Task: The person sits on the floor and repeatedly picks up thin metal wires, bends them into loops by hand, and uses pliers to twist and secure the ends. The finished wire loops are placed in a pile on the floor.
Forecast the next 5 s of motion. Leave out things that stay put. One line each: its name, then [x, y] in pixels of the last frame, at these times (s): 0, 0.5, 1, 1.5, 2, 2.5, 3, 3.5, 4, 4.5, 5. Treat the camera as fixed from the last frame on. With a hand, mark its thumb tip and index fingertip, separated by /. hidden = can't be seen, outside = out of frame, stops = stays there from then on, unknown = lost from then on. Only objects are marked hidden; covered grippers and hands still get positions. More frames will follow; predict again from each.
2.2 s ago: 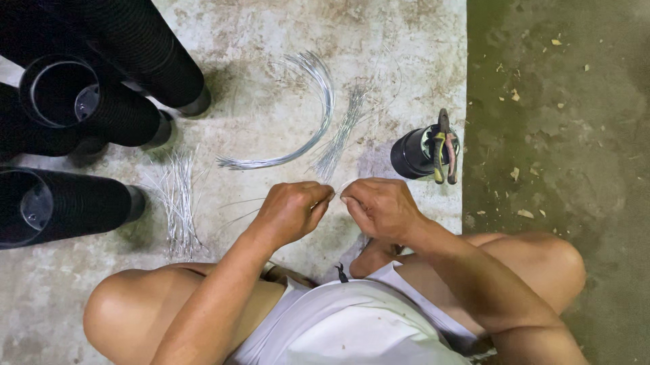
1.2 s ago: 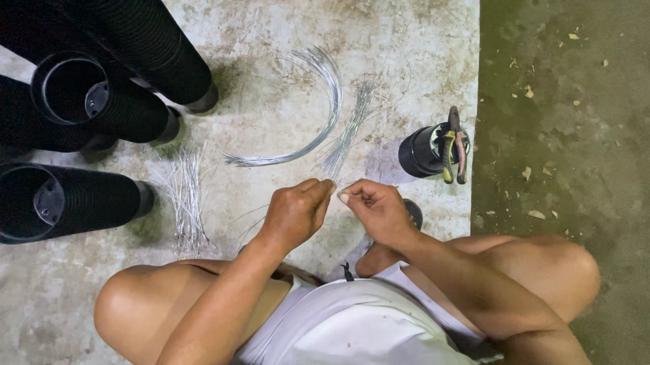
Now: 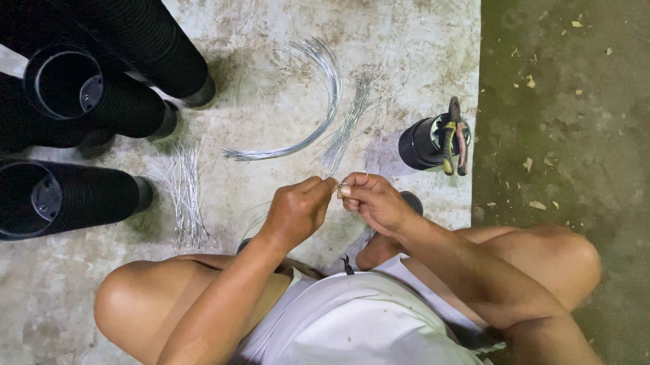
thin twisted metal wire strands: [338, 187] [340, 185] [343, 191] [345, 192] [352, 199] [343, 187] [343, 190] [347, 199] [343, 198] [335, 197] [349, 152]
left hand: [328, 194]/[334, 184] [331, 192]/[334, 189] [336, 195]/[337, 195] [340, 197]/[341, 195] [337, 209]/[346, 198] [335, 197]/[337, 188] [335, 199]/[337, 193] [335, 207]/[341, 199] [331, 210]/[339, 200] [336, 204]/[332, 205] [339, 183]/[333, 162]
right hand: [346, 190]/[346, 195] [364, 195]/[354, 175] [353, 201]/[351, 188] [351, 198]/[353, 189] [358, 193]/[355, 199] [347, 193]/[351, 181] [351, 196]/[349, 187] [355, 203]/[355, 195] [353, 205]/[354, 199] [354, 209]/[349, 200] [360, 168]/[359, 166]

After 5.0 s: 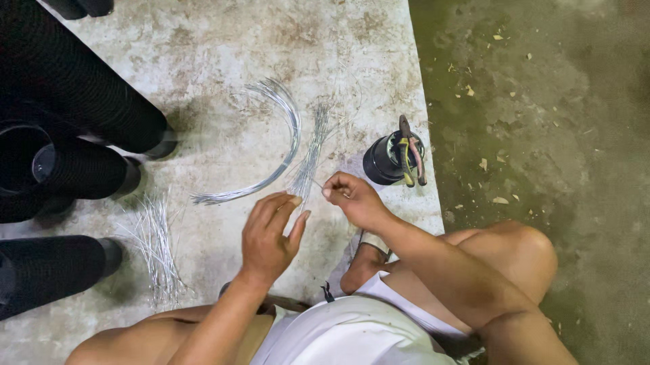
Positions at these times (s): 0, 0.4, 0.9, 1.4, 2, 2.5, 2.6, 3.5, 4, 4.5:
pliers with yellow and pink handles: [408, 147] [408, 147] [409, 147] [403, 138] [297, 213] stops
thin twisted metal wire strands: [313, 182] [305, 201] [283, 180] [270, 181] [255, 183] [256, 185] [257, 185] [259, 194] stops
left hand: [304, 215]/[294, 197] [314, 220]/[311, 203] [288, 208]/[289, 200] [268, 210]/[267, 204] [252, 214]/[251, 206] [254, 215]/[253, 209] [254, 215]/[253, 208] [256, 208]/[259, 207] [256, 208]/[258, 207] [248, 210]/[250, 206]
right hand: [325, 196]/[325, 194] [313, 210]/[307, 214] [406, 175]/[427, 146] [402, 150]/[420, 138] [314, 231]/[308, 223] [314, 233]/[313, 223] [314, 233]/[313, 223] [311, 234]/[301, 225] [311, 235]/[298, 224] [309, 232]/[311, 223]

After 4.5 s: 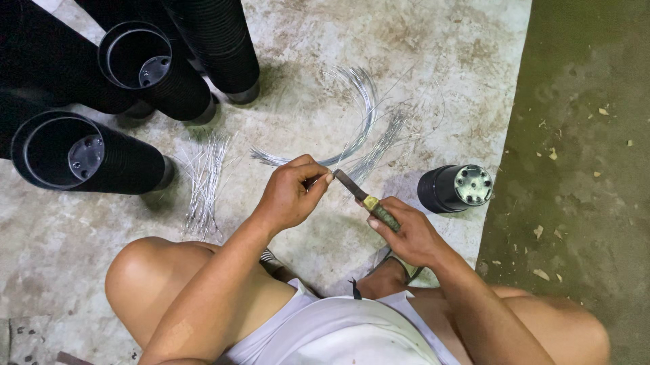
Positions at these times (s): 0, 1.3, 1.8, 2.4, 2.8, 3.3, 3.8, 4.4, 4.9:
pliers with yellow and pink handles: [369, 202] [369, 205] [372, 205] [376, 207] [375, 203] [374, 205] [368, 207] [366, 211] [375, 218]
thin twisted metal wire strands: [339, 167] [342, 172] [343, 174] [347, 178] [348, 173] [343, 178] [338, 177] [340, 183] [347, 194]
left hand: [327, 178]/[328, 176] [332, 182]/[338, 193] [331, 183]/[343, 192] [333, 186]/[344, 195] [339, 185]/[346, 192] [337, 187]/[344, 193] [334, 185]/[339, 192] [329, 181]/[337, 198] [332, 193]/[348, 214]
right hand: [370, 222]/[371, 216] [369, 227]/[357, 216] [371, 224]/[362, 208] [373, 223]/[366, 212] [373, 225]/[363, 215] [373, 224]/[368, 216] [368, 235]/[362, 209] stops

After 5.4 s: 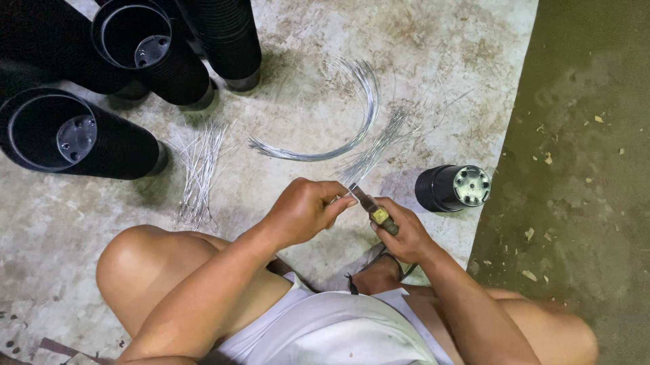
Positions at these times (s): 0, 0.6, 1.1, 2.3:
pliers with yellow and pink handles: [378, 214] [377, 196] [399, 182] [411, 183]
thin twisted metal wire strands: [350, 190] [340, 163] [363, 174] [362, 192]
left hand: [351, 203]/[343, 211] [339, 185]/[339, 187] [356, 201]/[361, 196] [354, 199]/[360, 199]
right hand: [376, 227]/[369, 203] [370, 218]/[364, 197] [373, 210]/[375, 189] [375, 206]/[385, 184]

